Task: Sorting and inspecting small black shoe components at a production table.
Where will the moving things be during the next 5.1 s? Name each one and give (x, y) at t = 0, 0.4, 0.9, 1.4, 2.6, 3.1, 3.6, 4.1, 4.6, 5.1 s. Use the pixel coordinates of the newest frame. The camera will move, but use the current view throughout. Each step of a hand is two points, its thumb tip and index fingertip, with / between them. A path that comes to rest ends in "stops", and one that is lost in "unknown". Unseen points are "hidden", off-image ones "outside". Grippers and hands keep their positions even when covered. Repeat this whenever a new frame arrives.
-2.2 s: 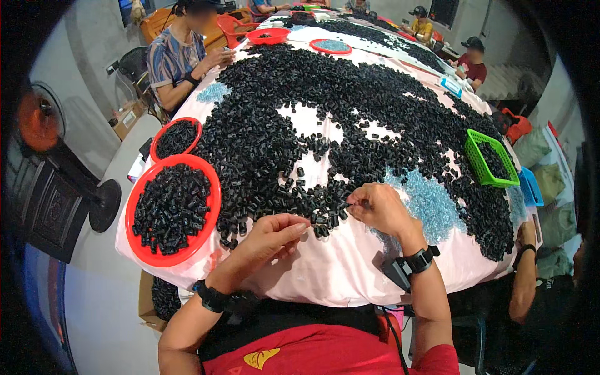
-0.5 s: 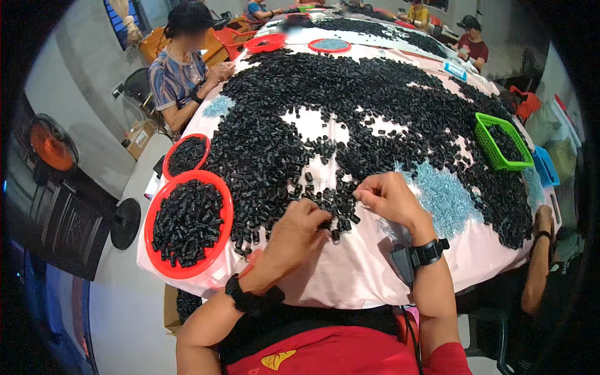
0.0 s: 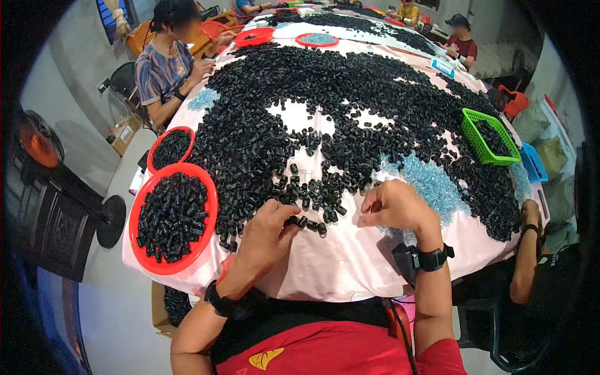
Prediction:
small black plastic component: (292, 220) (306, 220) (305, 221) (305, 220) (303, 219) (304, 210) (308, 212) stops
left hand: (295, 228)/(296, 214) (309, 227)/(308, 213) (306, 228)/(305, 213) (306, 228)/(305, 213) (307, 221)/(301, 216) (304, 216)/(299, 202) (308, 220)/(305, 207) (308, 220)/(309, 207) stops
right hand: (366, 217)/(368, 212) (355, 204)/(357, 199) (355, 204)/(362, 201) (363, 212)/(366, 205) (329, 211)/(323, 206) (313, 204)/(306, 199) (317, 207)/(306, 203) (320, 207)/(308, 202) (319, 209)/(316, 205) (322, 210)/(313, 205)

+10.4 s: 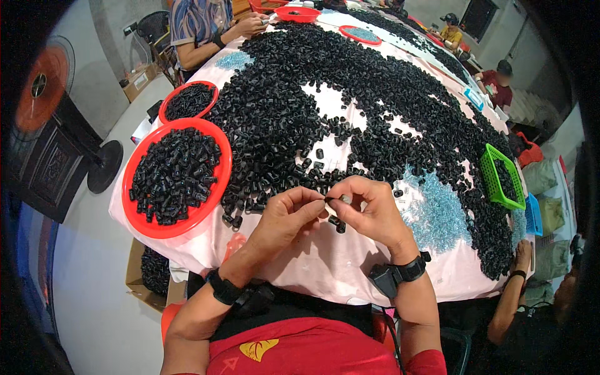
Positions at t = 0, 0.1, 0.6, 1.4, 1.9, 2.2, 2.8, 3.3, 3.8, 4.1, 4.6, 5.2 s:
small black plastic component: (327, 200) (327, 200) (325, 200) (324, 208) (321, 204) (319, 202) (320, 197) (327, 202) (328, 206) (326, 205) (330, 198) (342, 195)
left hand: (322, 204)/(324, 201) (320, 204)/(324, 199) (321, 205)/(324, 197) (320, 214)/(322, 211) (319, 210)/(321, 206) (317, 203)/(321, 202) (321, 201)/(329, 202) (320, 201)/(336, 208) (321, 202)/(338, 211) (321, 201)/(336, 213) (313, 193)/(332, 197) (330, 186)/(345, 198)
right hand: (335, 205)/(332, 197) (336, 203)/(334, 197) (338, 201)/(331, 192) (336, 210)/(334, 206) (331, 210)/(326, 201) (326, 216)/(322, 197) (321, 218)/(319, 192) (327, 212)/(326, 192) (327, 215)/(326, 193) (328, 216)/(325, 195) (334, 206)/(329, 185) (337, 204)/(338, 181)

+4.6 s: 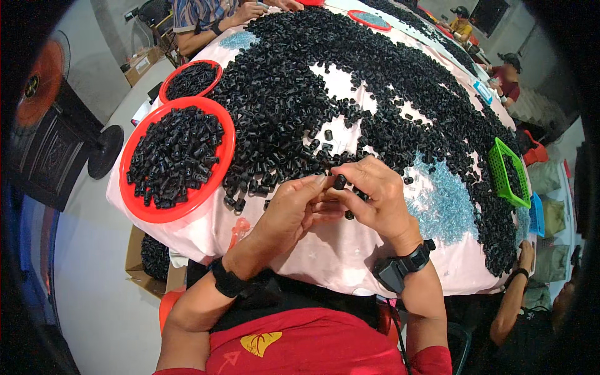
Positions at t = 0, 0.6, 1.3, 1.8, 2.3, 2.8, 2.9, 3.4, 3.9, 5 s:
small black plastic component: (339, 182) (352, 179) hidden hidden hidden hidden hidden hidden hidden hidden
left hand: (321, 176)/(341, 182) (340, 169)/(355, 183) (213, 71)/(229, 72) (168, 85)/(173, 81) outside (238, 39)/(240, 38) (262, 52)/(262, 52) (205, 77)/(205, 74) (189, 86)/(182, 86) (259, 234)/(256, 228)
right hand: (343, 191)/(338, 169) (346, 189)/(349, 164) (333, 200)/(330, 186) (329, 211)/(324, 204) (270, 307)/(250, 254) (348, 314)/(335, 301) (360, 315)/(344, 302) (300, 286)/(281, 256) (360, 312)/(354, 302) (402, 327)/(400, 326)

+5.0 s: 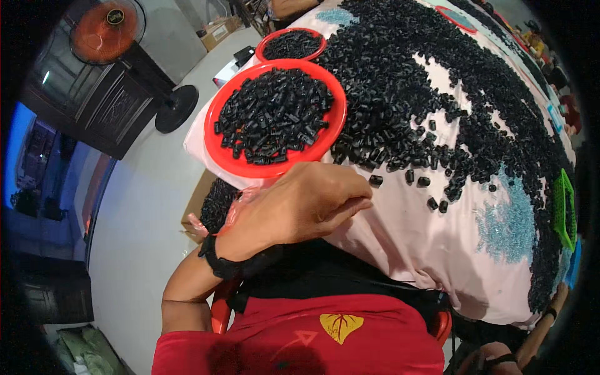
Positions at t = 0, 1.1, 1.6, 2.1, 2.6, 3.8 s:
left hand: (365, 204)/(363, 197) (469, 214)/(468, 209) (471, 244)/(473, 234) (538, 181)/(531, 183) (508, 128)/(501, 127) (464, 260)/(498, 224)
right hand: (471, 324)/(471, 322) (405, 276)/(411, 243) (427, 213)/(435, 211) (470, 229)/(465, 206) (419, 225)/(456, 199) (497, 219)/(506, 201)

